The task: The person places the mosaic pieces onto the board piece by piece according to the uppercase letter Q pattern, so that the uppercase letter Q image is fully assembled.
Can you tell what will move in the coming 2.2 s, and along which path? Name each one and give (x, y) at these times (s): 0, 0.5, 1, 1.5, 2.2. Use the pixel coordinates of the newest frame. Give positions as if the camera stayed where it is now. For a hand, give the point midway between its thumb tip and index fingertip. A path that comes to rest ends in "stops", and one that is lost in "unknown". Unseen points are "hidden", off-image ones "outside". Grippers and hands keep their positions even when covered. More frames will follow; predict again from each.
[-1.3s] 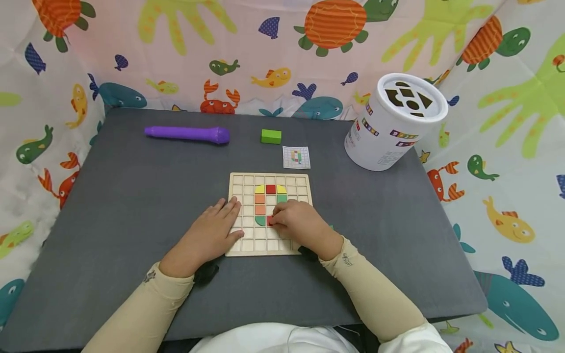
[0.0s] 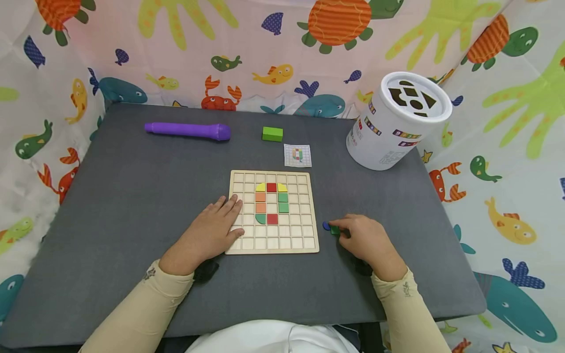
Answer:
green quarter-circle mosaic piece: (335, 230) (329, 231) (320, 229) (288, 221) (282, 219)
right hand: (337, 228) (333, 231) (322, 232) (293, 223) (311, 213)

